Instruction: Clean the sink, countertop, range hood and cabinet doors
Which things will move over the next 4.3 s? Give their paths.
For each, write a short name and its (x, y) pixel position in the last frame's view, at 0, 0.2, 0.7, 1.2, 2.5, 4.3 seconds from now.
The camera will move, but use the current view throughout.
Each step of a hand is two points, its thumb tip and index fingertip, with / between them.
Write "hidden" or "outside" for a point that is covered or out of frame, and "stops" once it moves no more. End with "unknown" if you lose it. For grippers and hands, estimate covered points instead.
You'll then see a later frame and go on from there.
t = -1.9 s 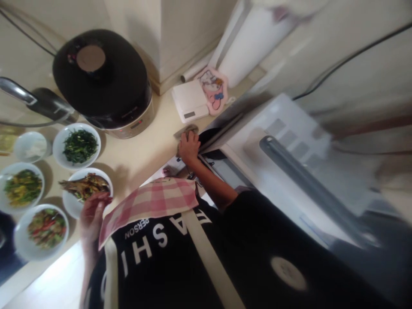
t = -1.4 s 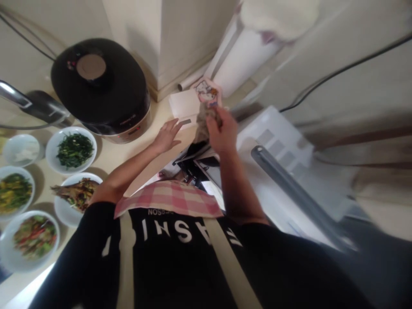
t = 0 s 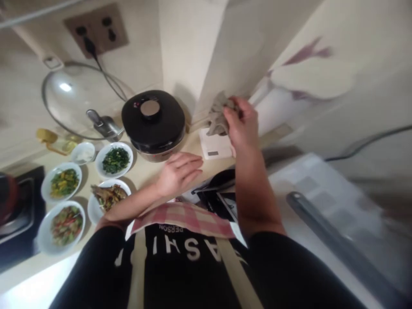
grey-green cleaning cloth: (220, 114) (180, 113) (175, 110) hidden (129, 153) (170, 64)
left hand: (201, 170)/(204, 163) (171, 147)/(174, 136) (155, 119)/(163, 118) (155, 119)/(156, 112) (114, 147)/(133, 146) (133, 110)/(132, 102)
right hand: (217, 109)/(215, 99) (184, 123)/(180, 114) (173, 109)/(167, 106) unknown

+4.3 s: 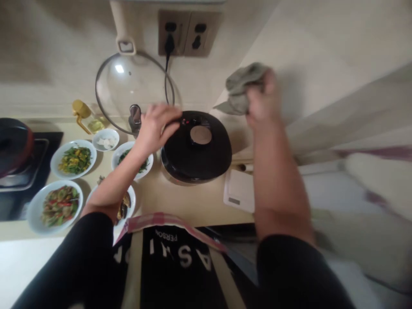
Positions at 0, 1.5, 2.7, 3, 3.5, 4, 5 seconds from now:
grey-green cleaning cloth: (243, 88) (231, 150) (216, 131) (197, 157) (205, 190) (215, 171) (225, 228)
left hand: (186, 128)/(186, 116) (179, 172)/(178, 165) (171, 164)/(171, 161) (172, 162)/(171, 161) (153, 192)/(153, 189) (157, 205)/(158, 203) (232, 191)/(230, 187)
right hand: (235, 80)/(230, 73) (237, 145)/(222, 144) (220, 137)/(217, 129) (200, 168)/(195, 156) (195, 200)/(198, 190) (201, 182)/(201, 173) (231, 238)/(230, 233)

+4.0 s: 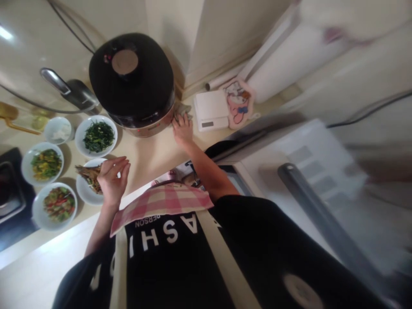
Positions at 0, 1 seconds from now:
grey-green cleaning cloth: (182, 112) (206, 155)
left hand: (128, 164)/(129, 163) (204, 121)/(202, 119)
right hand: (174, 129)/(172, 121) (212, 159)/(212, 156)

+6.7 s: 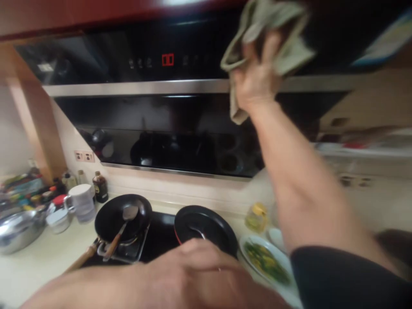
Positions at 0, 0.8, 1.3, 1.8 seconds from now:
grey-green cleaning cloth: (265, 45) (324, 55) (327, 61) (321, 62)
right hand: (230, 74)/(243, 39) (287, 66)/(311, 33) (281, 72)/(293, 43) (267, 73)/(278, 46)

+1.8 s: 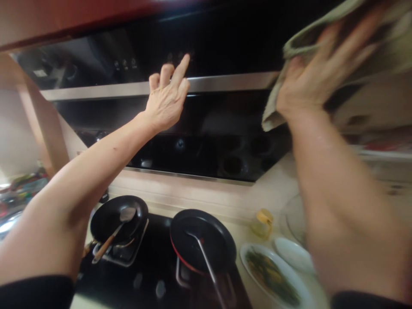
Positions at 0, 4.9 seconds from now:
grey-green cleaning cloth: (325, 53) (216, 144)
right hand: (262, 68)/(275, 37) (205, 149)/(206, 143)

